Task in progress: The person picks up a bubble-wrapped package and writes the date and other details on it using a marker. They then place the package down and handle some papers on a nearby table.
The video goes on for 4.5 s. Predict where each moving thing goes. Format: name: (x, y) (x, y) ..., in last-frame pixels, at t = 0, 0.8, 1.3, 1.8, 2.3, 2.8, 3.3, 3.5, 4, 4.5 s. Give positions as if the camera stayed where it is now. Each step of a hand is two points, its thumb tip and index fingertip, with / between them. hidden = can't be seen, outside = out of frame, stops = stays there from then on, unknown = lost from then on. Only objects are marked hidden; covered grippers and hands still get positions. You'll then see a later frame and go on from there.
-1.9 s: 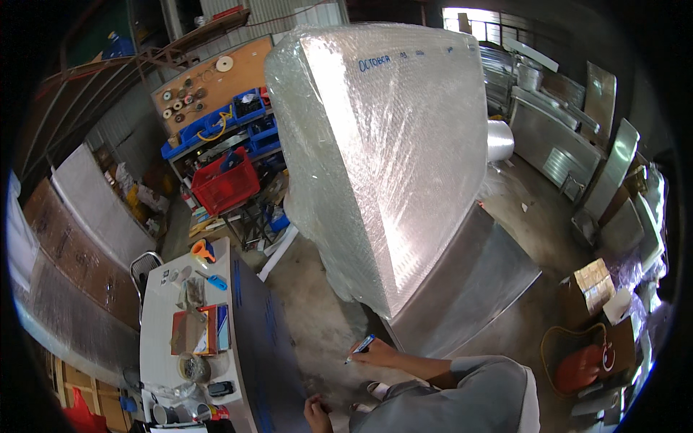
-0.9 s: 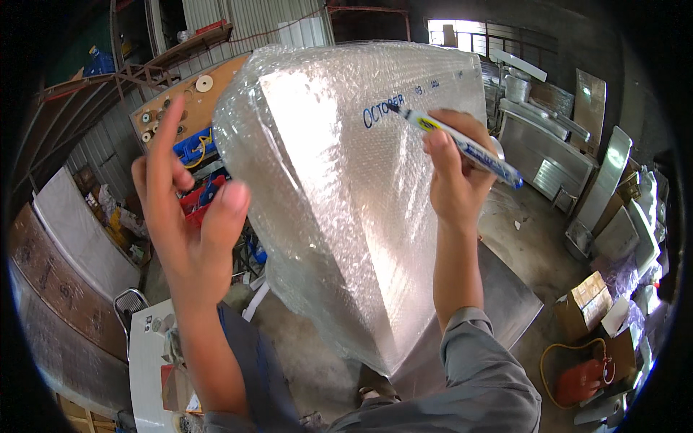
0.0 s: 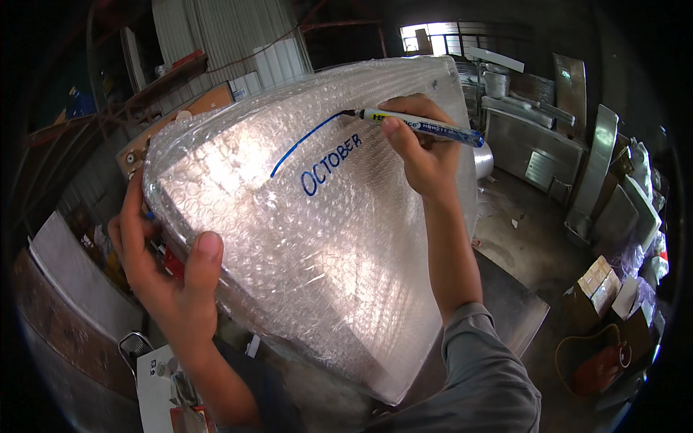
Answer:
blue and white marker: (417, 124) (451, 103) (452, 147) (377, 194) (392, 243) (441, 162) (465, 159) (468, 238) (473, 382) (510, 296)
left hand: (210, 236)/(143, 172) (194, 255)/(129, 192) (192, 249)/(132, 189) (214, 241)/(144, 177) (207, 236)/(138, 177) (194, 238)/(135, 180) (161, 238)/(118, 197) (159, 227)/(120, 181) (291, 401)/(284, 394) outside
right hand: (381, 121)/(381, 111) (431, 96)/(428, 92) (439, 140)/(436, 134) (336, 215)/(341, 182) (355, 254)/(358, 234) (419, 157)/(418, 148) (460, 157)/(454, 145) (465, 237)/(458, 228) (471, 380)/(464, 380) (502, 298)/(496, 295)

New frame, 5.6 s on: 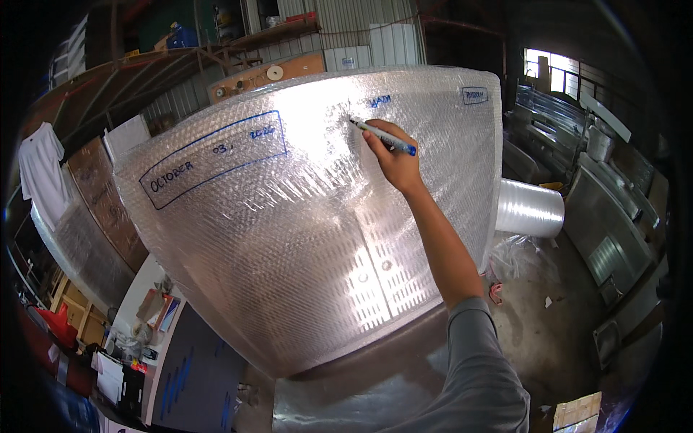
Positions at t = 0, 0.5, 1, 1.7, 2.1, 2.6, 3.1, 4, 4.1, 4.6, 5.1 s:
blue and white marker: (383, 135) (438, 128) (379, 106) (435, 110) (400, 250) (259, 411) (198, 413) (181, 380) (181, 380) (167, 395) (181, 407)
left hand: (284, 406)/(283, 411) (283, 405)/(282, 409) (284, 407)/(284, 412) (284, 407)/(284, 413) outside outside outside (165, 386)/(169, 391) (164, 385)/(168, 390) (148, 392)/(154, 398) (166, 397)/(170, 401)
right hand: (365, 134)/(367, 124) (420, 123)/(421, 118) (357, 105)/(360, 96) (417, 105)/(419, 101) (376, 252)/(376, 248) (250, 414)/(251, 416) (193, 413)/(196, 418) (168, 381)/(175, 390) (168, 380)/(176, 391) (158, 390)/(163, 401) (175, 403)/(179, 409)

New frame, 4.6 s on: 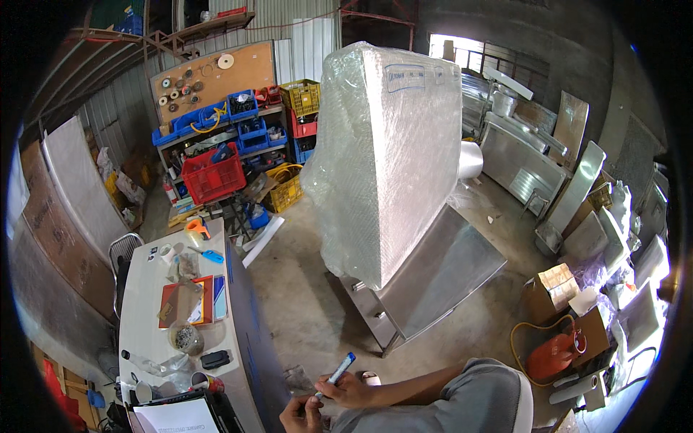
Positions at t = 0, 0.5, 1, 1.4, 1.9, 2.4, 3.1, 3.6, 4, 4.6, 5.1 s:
blue and white marker: (337, 373) (344, 385) (317, 397) (301, 392) (217, 368) (199, 369) hidden hidden hidden hidden hidden
narrow white paper slip: hidden hidden hidden hidden outside outside outside outside outside outside (173, 414)
white sheet printed with contact number: (177, 418) (177, 418) (177, 418) (177, 418) (177, 418) (177, 418) (177, 418) outside outside stops
left hand: (312, 397)/(316, 401) (316, 394)/(317, 399) (292, 390)/(297, 402) (273, 412)/(291, 406) outside outside outside outside outside outside outside
right hand: (316, 385)/(326, 396) (336, 386)/(337, 396) (328, 399)/(336, 396) (312, 390)/(315, 389) (222, 366)/(224, 365) (198, 376)/(197, 368) (195, 419)/(184, 403) (194, 417)/(177, 403) outside/(187, 423) (192, 424)/(194, 424) (196, 409)/(199, 417)

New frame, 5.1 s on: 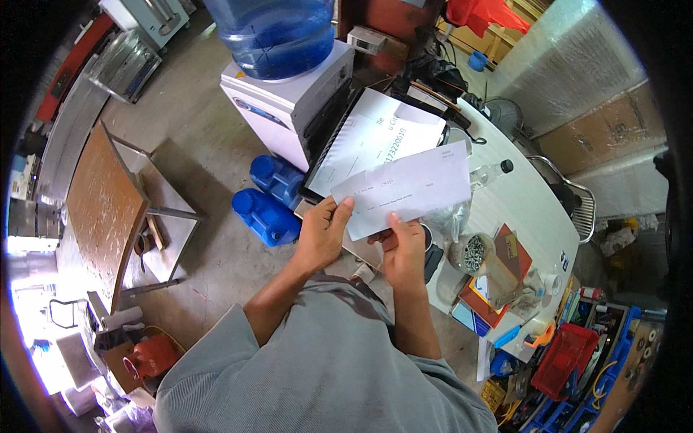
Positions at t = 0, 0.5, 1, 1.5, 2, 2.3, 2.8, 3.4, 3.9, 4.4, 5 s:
narrow white paper slip: (403, 188) (249, 139) (243, 165) (261, 162) (283, 154) (299, 155) (284, 166) (276, 172) (300, 145) (179, 126) hidden
white sheet printed with contact number: (384, 135) (384, 135) (364, 165) (367, 165) (368, 167) (373, 166) (380, 143) (379, 134) (345, 149) (228, 162) (234, 166)
large handwritten paper sheet: hidden hidden hidden hidden hidden hidden hidden (367, 166) (367, 166) (367, 166) (431, 88)
left hand: (350, 199)/(353, 200) (215, 192)/(227, 190) (221, 215)/(230, 211) (232, 206)/(241, 201) (251, 195)/(260, 192) (271, 191)/(275, 185) (258, 192)/(269, 190) (256, 192)/(267, 189) (310, 197)/(313, 181) (192, 215)/(185, 199) (216, 190)/(215, 173)
right hand: (393, 213)/(385, 202) (400, 155)/(406, 149) (372, 153)/(386, 127) (373, 155)/(386, 139) (380, 154)/(392, 142) (386, 148)/(398, 131) (347, 198)/(350, 171) (410, 162)/(408, 157) (328, 216)/(328, 204) (395, 158)/(402, 120) (505, 91)/(505, 82)

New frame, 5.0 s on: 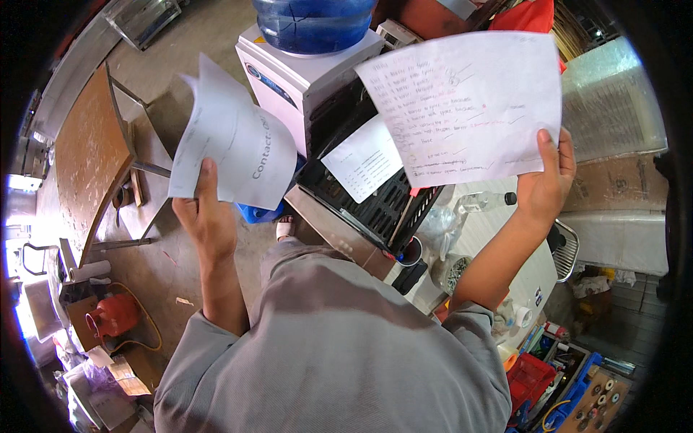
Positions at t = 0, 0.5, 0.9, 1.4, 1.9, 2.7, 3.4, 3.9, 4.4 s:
white sheet printed with contact number: (233, 141) (310, 122) (310, 130) hidden hidden hidden hidden hidden hidden
large handwritten paper sheet: (468, 106) (263, 155) (264, 158) (227, 141) (227, 170) (256, 171) (346, 129) (325, 106) (369, 81)
small folded written paper: (363, 158) (363, 158) (363, 158) (368, 157) (371, 156) (469, 127) (383, 178) (377, 176) (384, 144)
left hand: (207, 163)/(208, 143) (211, 225)/(220, 187) (249, 198)/(238, 192) (186, 181)/(176, 170) (196, 183)/(186, 173) (213, 180)/(216, 164) (297, 157)/(310, 151) (296, 169)/(287, 143) (310, 135)/(313, 117)
right hand: (536, 129)/(538, 119) (323, 159)/(328, 148) (331, 157)/(336, 148) (367, 190)/(371, 172) (370, 188)/(370, 175) (494, 169)/(499, 153) (336, 210)/(344, 198) (361, 231)/(378, 207) (410, 253)/(423, 241)

